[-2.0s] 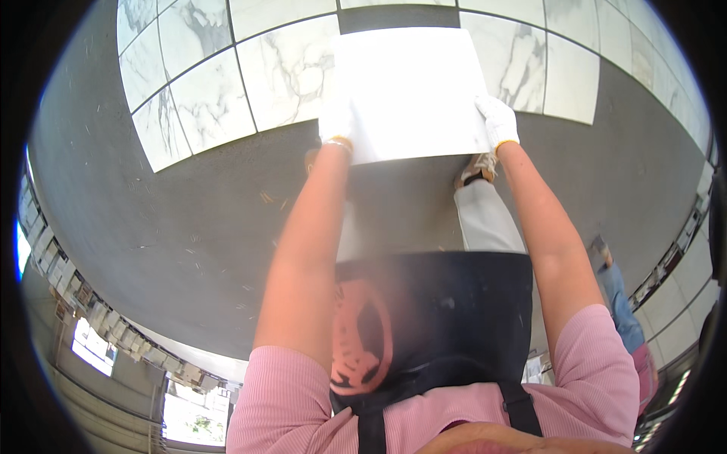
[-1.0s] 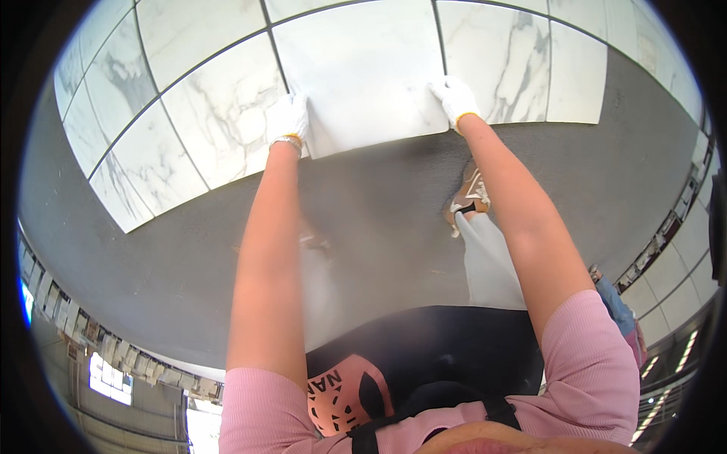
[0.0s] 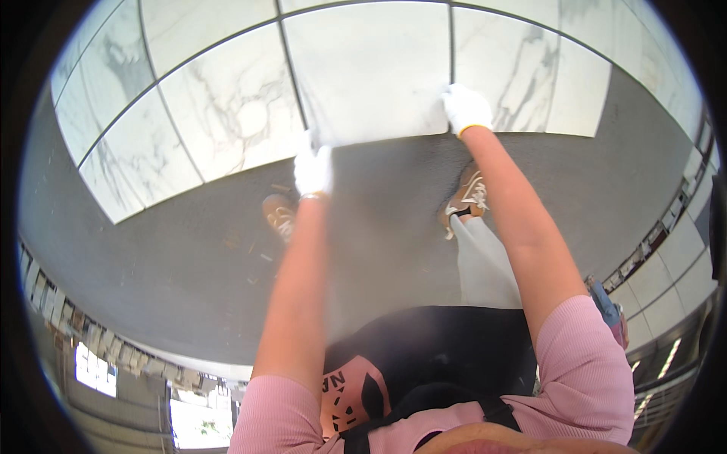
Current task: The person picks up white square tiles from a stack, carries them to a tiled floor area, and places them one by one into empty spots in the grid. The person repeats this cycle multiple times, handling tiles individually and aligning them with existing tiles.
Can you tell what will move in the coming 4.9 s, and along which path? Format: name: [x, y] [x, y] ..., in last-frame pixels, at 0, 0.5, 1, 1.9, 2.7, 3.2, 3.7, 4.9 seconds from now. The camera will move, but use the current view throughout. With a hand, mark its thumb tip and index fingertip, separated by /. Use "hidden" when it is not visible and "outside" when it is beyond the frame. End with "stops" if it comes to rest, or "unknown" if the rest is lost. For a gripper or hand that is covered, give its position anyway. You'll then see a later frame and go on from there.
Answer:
left hand: [326, 149]/[310, 133] [324, 153]/[308, 138] [260, 288]/[255, 271] unknown
right hand: [439, 95]/[446, 97] [447, 122]/[456, 109] [467, 242]/[468, 224] unknown

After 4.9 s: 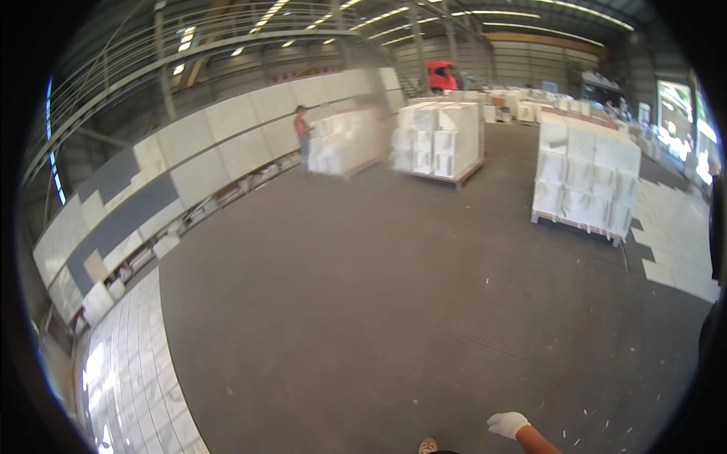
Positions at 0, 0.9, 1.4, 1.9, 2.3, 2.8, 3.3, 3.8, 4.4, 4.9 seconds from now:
left hand: outside [359, 320]/[361, 322] [409, 277]/[408, 280] [408, 243]/[407, 247] [428, 203]/[427, 205] [454, 206]/[453, 207] [498, 158]/[498, 162] [541, 128]/[538, 131] [541, 127]/[539, 131] [540, 144]/[539, 145]
right hand: [487, 428]/[487, 422] [502, 400]/[502, 401] [505, 325]/[505, 327] [497, 248]/[498, 250] [511, 301]/[510, 306] [533, 216]/[536, 220] [549, 196]/[554, 199] [568, 145]/[570, 141] [568, 136]/[567, 131] [571, 142]/[572, 139]

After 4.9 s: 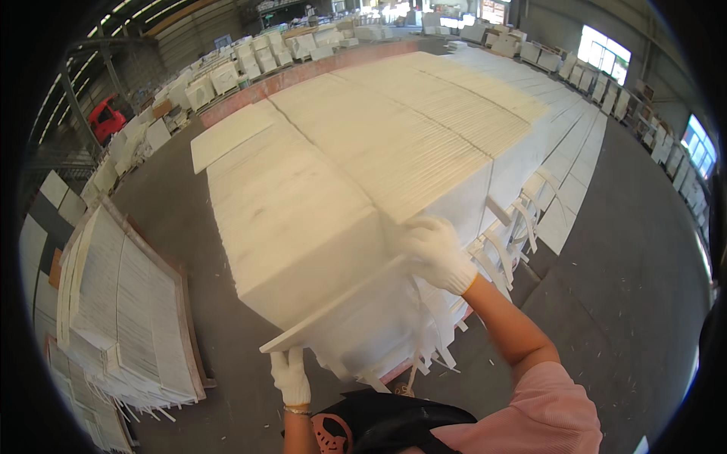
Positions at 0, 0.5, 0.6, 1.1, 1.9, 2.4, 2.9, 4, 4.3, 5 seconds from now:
white tile with dark smudge: [354, 321] [337, 335] [327, 349] [256, 442] outside outside outside outside outside outside
left hand: [293, 346]/[285, 336] [292, 367]/[286, 360] [268, 389]/[272, 385] outside unknown
right hand: [407, 261]/[404, 247] [390, 283]/[396, 268] [371, 291]/[370, 281] [244, 379]/[239, 388] outside outside outside outside outside unknown

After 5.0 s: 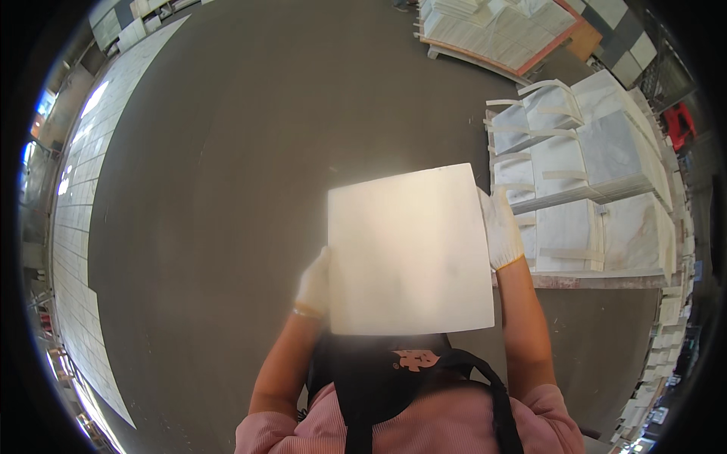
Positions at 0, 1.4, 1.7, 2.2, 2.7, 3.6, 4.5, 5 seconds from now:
white tile with dark smudge: [409, 253] outside [335, 1] outside outside outside [438, 6] [447, 11]
left hand: [326, 250]/[341, 252] outside outside/[298, 4] outside outside outside outside/[428, 4] outside/[433, 6]
right hand: [502, 186]/[461, 183] outside [355, 4]/[348, 9] outside outside outside stops

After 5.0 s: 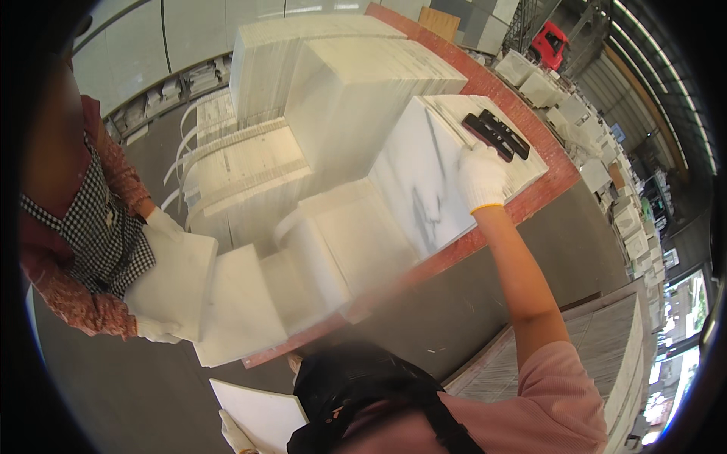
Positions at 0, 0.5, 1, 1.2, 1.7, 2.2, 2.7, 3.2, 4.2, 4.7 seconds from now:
white tile with dark smudge: [261, 417] [236, 421] outside outside outside outside outside outside outside outside
white tile with gray veins: [424, 177] [409, 179] [398, 173] [402, 176] [385, 209] [296, 312] [263, 333] [224, 338] [151, 377] [141, 383]
left hand: [220, 410]/[232, 409] [215, 444]/[228, 440] outside outside outside outside outside outside outside outside
right hand: [463, 161]/[471, 158] [427, 169]/[430, 163] [421, 171]/[429, 160] [434, 158]/[428, 157] [433, 192]/[419, 185] [340, 300]/[316, 285] [289, 328]/[265, 311] [221, 325]/[212, 322] [131, 364]/[132, 366] [119, 374]/[121, 375]

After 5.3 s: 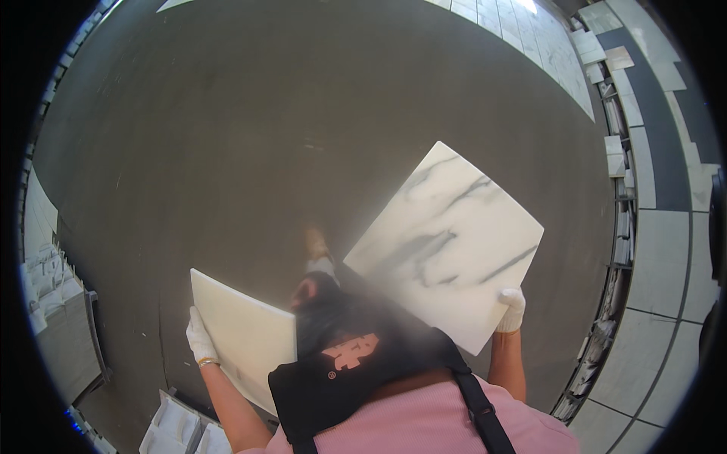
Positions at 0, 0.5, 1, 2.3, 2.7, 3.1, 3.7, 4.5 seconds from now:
white tile with dark smudge: [244, 335] [226, 246] [240, 197] [231, 31] [229, 10] [220, 9] [208, 6] [209, 9]
white tile with gray veins: [448, 245] [401, 149] [402, 93] [371, 31] [363, 22] [344, 14] outside [281, 8]
left hand: [192, 307]/[205, 307] [176, 210]/[189, 220] [188, 177]/[200, 191] [208, 17]/[208, 30] outside/[210, 10] [203, 1]/[202, 10] [200, 5]/[200, 10] [201, 12]/[200, 19]
right hand: [502, 290]/[496, 272] [455, 190]/[456, 183] [420, 98]/[421, 97] [378, 32]/[383, 34] [372, 19]/[375, 22] [349, 13]/[353, 13] outside [283, 8]/[285, 9]

